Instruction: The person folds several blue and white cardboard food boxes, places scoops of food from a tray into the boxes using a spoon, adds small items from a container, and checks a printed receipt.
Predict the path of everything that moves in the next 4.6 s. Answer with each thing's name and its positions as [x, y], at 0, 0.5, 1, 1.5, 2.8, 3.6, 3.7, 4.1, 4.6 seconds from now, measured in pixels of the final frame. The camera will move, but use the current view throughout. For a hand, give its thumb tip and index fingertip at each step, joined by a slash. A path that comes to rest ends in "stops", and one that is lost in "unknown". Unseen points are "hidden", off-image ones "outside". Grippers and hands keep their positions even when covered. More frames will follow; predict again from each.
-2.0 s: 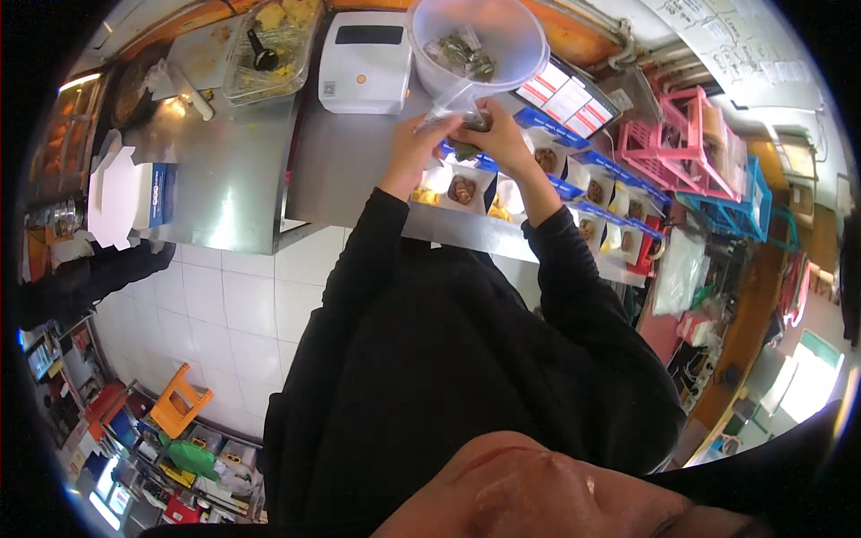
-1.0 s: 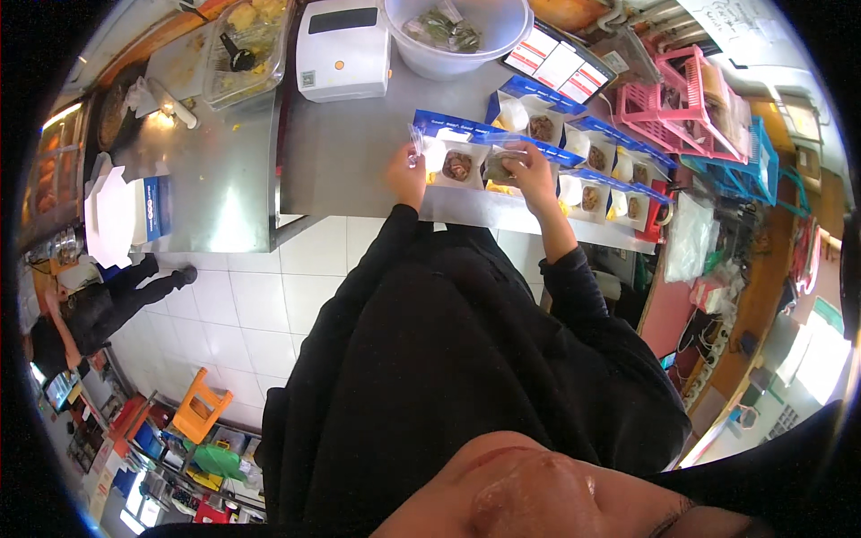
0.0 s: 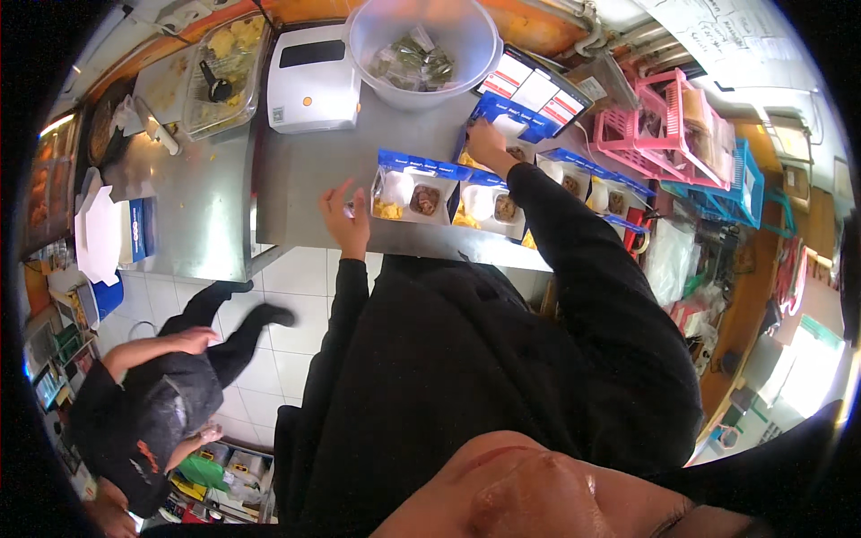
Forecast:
white printed receipt: [350, 208] [339, 228] [317, 234] [447, 176] [462, 206] [370, 223] [344, 231] [311, 258] [294, 216]
clear sachet of green sauce: hidden hidden [417, 25] [519, 183] [534, 172] hidden hidden hidden hidden
left hand: [362, 191]/[351, 181] [333, 217]/[325, 212] [315, 223]/[309, 216] [465, 176]/[459, 174] [467, 208]/[461, 188] [382, 215]/[372, 199] [360, 220]/[347, 206] [307, 243]/[293, 236] [299, 196]/[287, 183]
right hand: [470, 143]/[468, 136] [406, 59]/[410, 41] [413, 36]/[406, 28] [522, 169]/[511, 170] [536, 175]/[540, 168] [527, 223]/[531, 207] [519, 205]/[518, 191] [404, 70]/[400, 49] [410, 36]/[414, 37]

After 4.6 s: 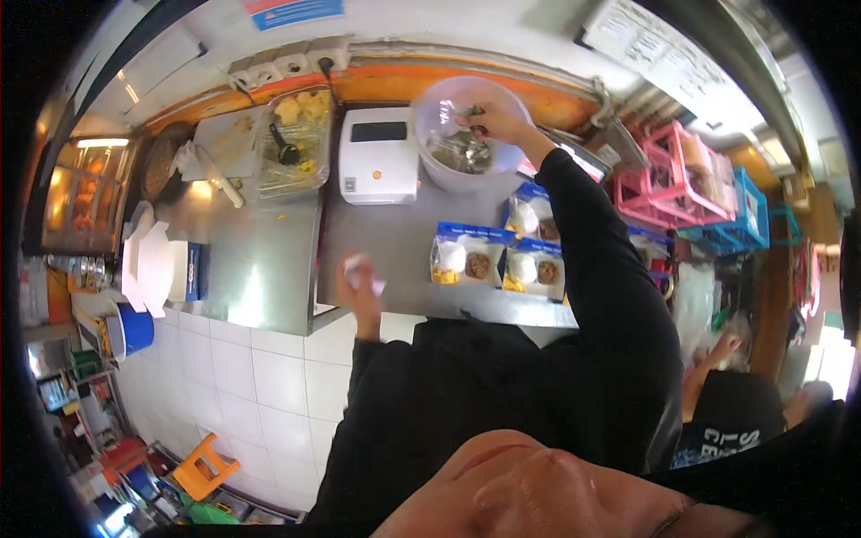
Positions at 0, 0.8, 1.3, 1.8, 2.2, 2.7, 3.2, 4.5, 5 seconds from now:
white printed receipt: [363, 278] [590, 198] [612, 215] [628, 230] [577, 232] [448, 243] [442, 230] [735, 242] [741, 245]
clear sachet of green sauce: [472, 121] [691, 265] [697, 278] [622, 286] [615, 287] hidden hidden hidden hidden
left hand: [370, 260]/[357, 249] [604, 210]/[604, 205] [602, 242]/[598, 242] [633, 230]/[637, 225] [586, 230]/[588, 224] [450, 221]/[445, 210] [441, 215]/[443, 192] [745, 217]/[746, 207] [756, 223]/[755, 212]
right hand: [458, 122]/[461, 124] [698, 265]/[697, 258] [694, 276]/[695, 267] [619, 280]/[625, 276] [621, 283]/[617, 273] [653, 265]/[640, 247] [483, 215]/[494, 187] [722, 270]/[730, 273] [729, 271]/[737, 271]

